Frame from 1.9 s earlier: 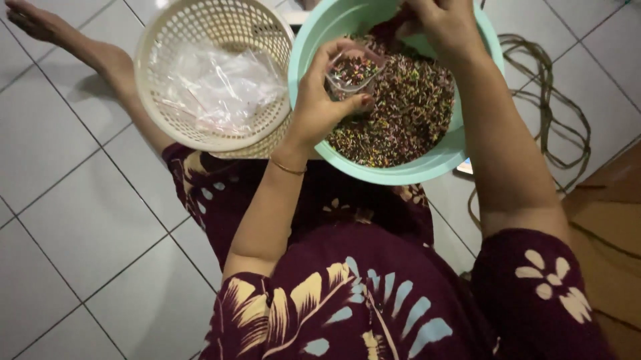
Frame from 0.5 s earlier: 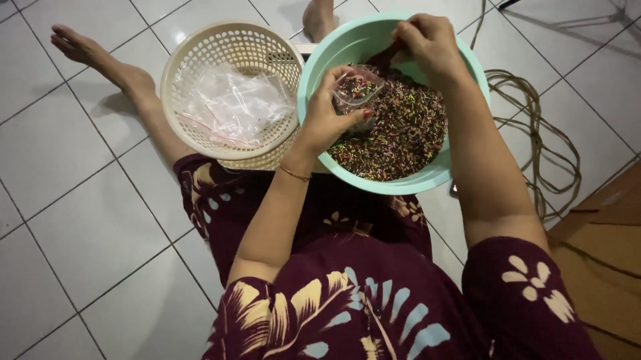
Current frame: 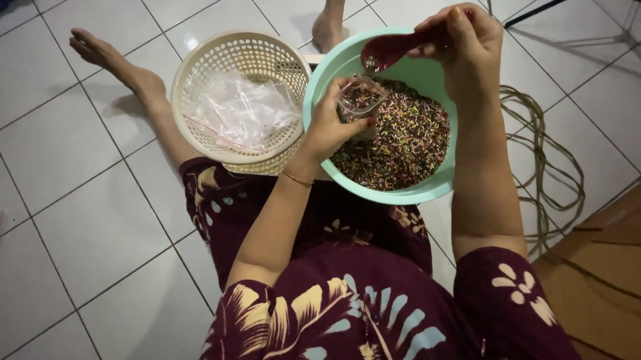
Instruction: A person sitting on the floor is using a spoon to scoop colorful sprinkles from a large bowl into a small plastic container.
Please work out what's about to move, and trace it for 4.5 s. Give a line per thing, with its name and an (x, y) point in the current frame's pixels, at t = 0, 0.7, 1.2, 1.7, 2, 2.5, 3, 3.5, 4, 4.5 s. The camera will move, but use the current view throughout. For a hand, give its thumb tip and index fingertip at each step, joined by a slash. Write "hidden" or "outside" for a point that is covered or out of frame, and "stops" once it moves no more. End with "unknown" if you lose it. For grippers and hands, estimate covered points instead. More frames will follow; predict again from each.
dark red plastic spoon: (393, 47) (404, 73) (405, 58) (402, 56) (413, 74) (405, 69) (397, 52) (406, 72) (403, 64) (396, 54)
right hand: (445, 12)/(431, 25) (407, 52)/(403, 59) (442, 21)/(437, 27) (429, 27)/(420, 39) (418, 50)/(414, 57) (433, 34)/(426, 43) (454, 17)/(433, 28) (411, 49)/(409, 56) (429, 33)/(424, 41) (454, 17)/(432, 30)

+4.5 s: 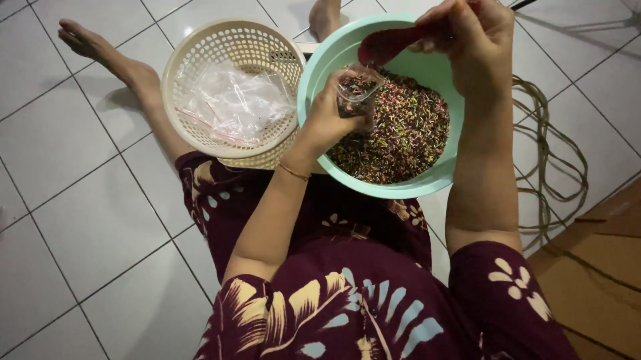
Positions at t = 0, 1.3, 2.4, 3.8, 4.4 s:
dark red plastic spoon: (393, 41) (403, 31) (399, 48) (397, 52) (391, 36)
right hand: (453, 1)/(430, 16) outside/(441, 10) (428, 15)/(422, 25) (421, 21)/(415, 31) (453, 0)/(437, 8)

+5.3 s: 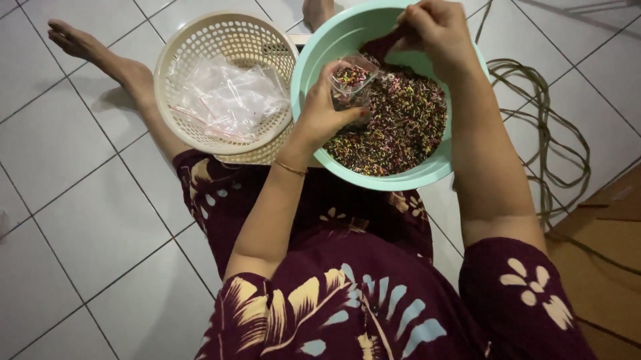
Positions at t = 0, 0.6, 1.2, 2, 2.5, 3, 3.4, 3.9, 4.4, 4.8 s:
dark red plastic spoon: (386, 43) (379, 26) (379, 54) (382, 27) (390, 52) (384, 44) (392, 23) (390, 34) (379, 52) (390, 35)
right hand: (406, 12)/(398, 22) outside (382, 40)/(380, 47) outside/(422, 1) (396, 27)/(393, 34) (406, 10)/(398, 21) outside (408, 11)/(403, 16) (384, 32)/(382, 42) outside/(416, 8)

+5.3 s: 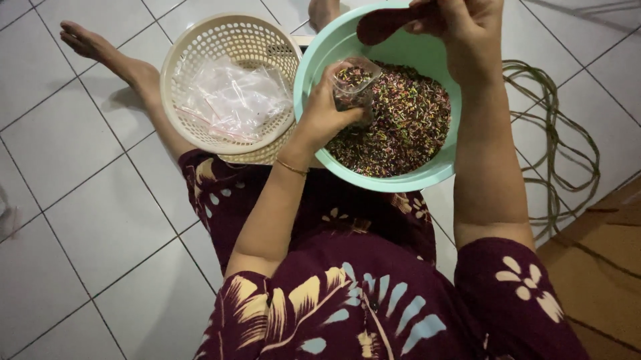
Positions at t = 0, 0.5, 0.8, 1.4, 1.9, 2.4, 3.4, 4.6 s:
dark red plastic spoon: (389, 22) (392, 52) (384, 55) (399, 26) (392, 32) (382, 55) (385, 29) (400, 42)
right hand: outside/(422, 1) (396, 31)/(396, 39) (387, 37)/(384, 46) outside (412, 13)/(407, 16) (381, 41)/(381, 51) outside/(427, 3) outside/(430, 10)

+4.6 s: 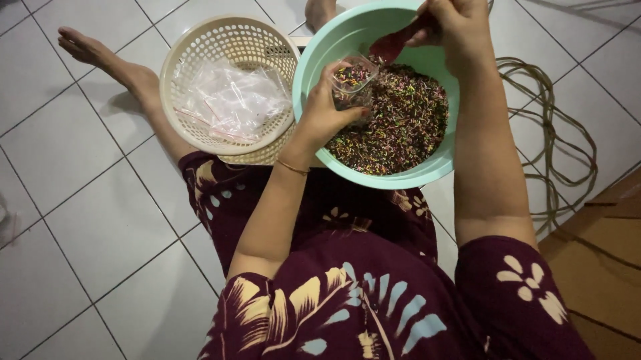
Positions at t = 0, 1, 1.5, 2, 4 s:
dark red plastic spoon: (395, 42) (388, 71) (376, 90) stops
small clear plastic zip bag: (353, 84) (354, 85) (325, 56) (215, 64) (266, 89)
left hand: (369, 114)/(352, 67) (368, 114)/(350, 64) (345, 86)/(315, 39) (242, 85)/(194, 44) (280, 110)/(250, 67)
right hand: outside/(422, 9) (395, 70)/(392, 68) (356, 47)/(366, 45) (248, 35)/(247, 30) unknown

